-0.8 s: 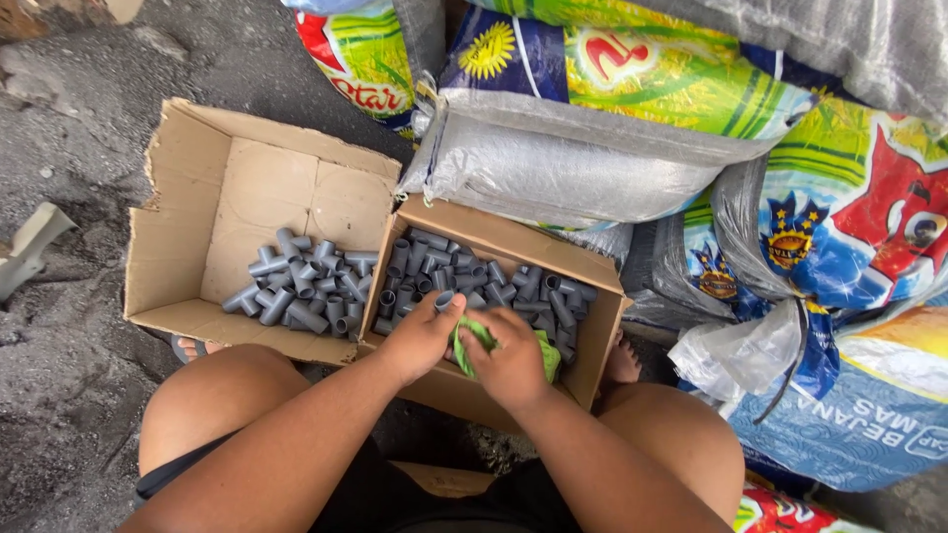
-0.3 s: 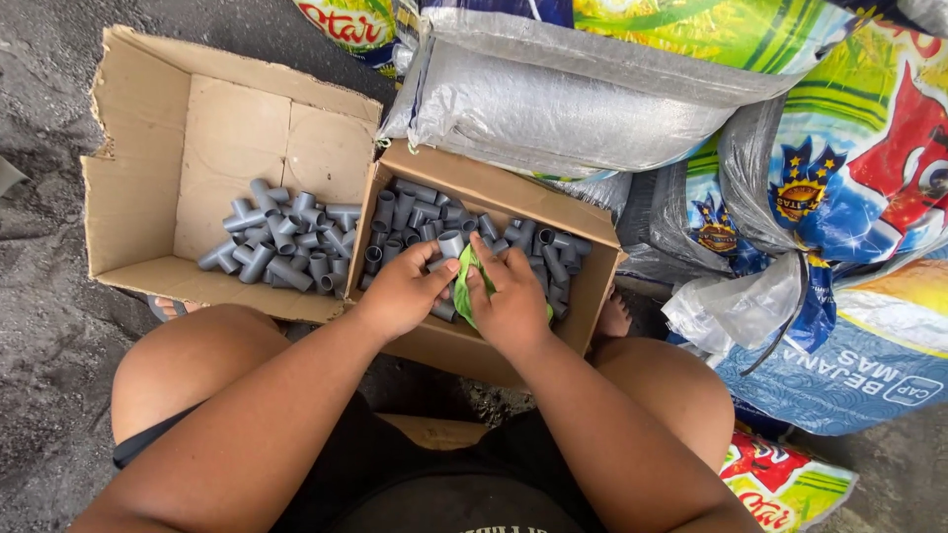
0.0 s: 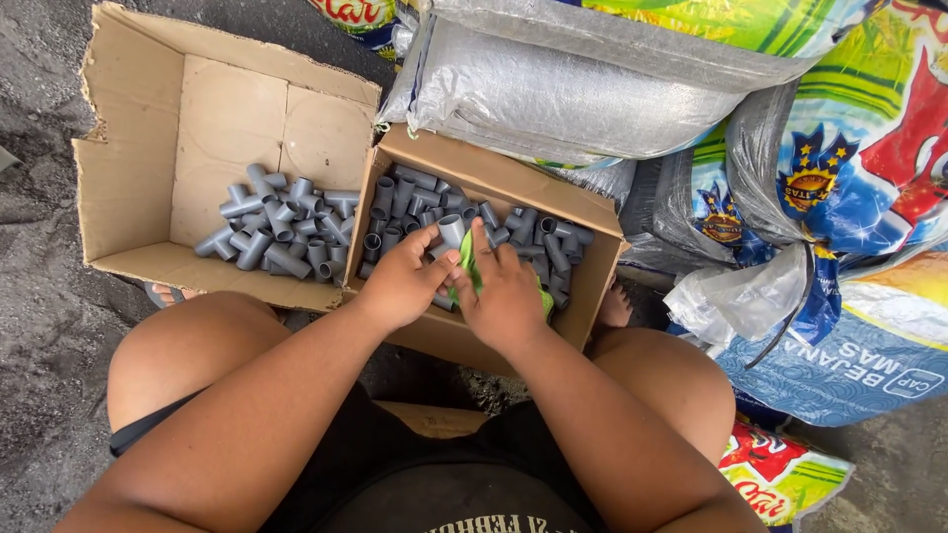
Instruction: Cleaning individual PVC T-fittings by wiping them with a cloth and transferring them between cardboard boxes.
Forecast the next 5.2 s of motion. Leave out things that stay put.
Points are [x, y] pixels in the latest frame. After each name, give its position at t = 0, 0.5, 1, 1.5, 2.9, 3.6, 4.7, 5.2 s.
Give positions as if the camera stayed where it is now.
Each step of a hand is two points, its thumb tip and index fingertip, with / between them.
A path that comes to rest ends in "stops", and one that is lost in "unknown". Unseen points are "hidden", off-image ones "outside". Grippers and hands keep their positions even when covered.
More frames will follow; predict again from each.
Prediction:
gray PVC T-fitting: [453, 241] [450, 239] [464, 240] [470, 249] [466, 247] [469, 258] [446, 251] [449, 254]
green cloth: [481, 277] [487, 276] [516, 296] [498, 290] [490, 284] [488, 285] [493, 284] [490, 291]
left hand: [454, 254]/[445, 232] [454, 248]/[443, 226] [439, 237]/[457, 225] [459, 256]/[465, 241] [460, 256]/[456, 259] [468, 278]/[473, 272] [441, 259]/[445, 258] [445, 259]/[447, 255]
right hand: [456, 276]/[479, 222] [434, 295]/[484, 221] [422, 319]/[461, 237] [438, 306]/[474, 229] [477, 265]/[470, 256] [490, 257]/[490, 246] [460, 270]/[462, 257] [468, 259]/[469, 254]

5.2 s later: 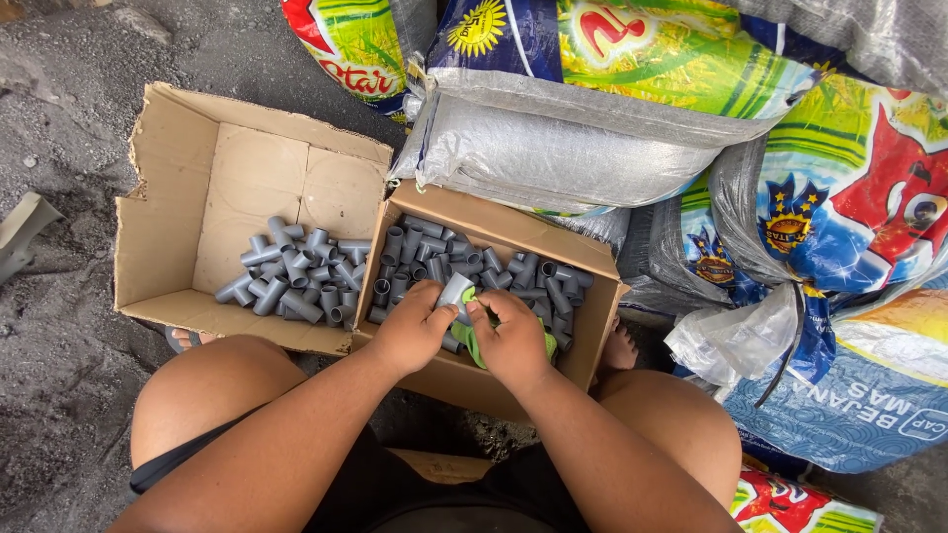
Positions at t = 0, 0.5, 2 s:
gray PVC T-fitting: [455, 296] [459, 289] [437, 317]
green cloth: [493, 332] [487, 320] [523, 345]
left hand: [451, 302]/[453, 298] [461, 300]/[459, 287] [453, 324]/[448, 303]
right hand: [472, 301]/[473, 297] [471, 307]/[469, 299] [452, 319]/[446, 312]

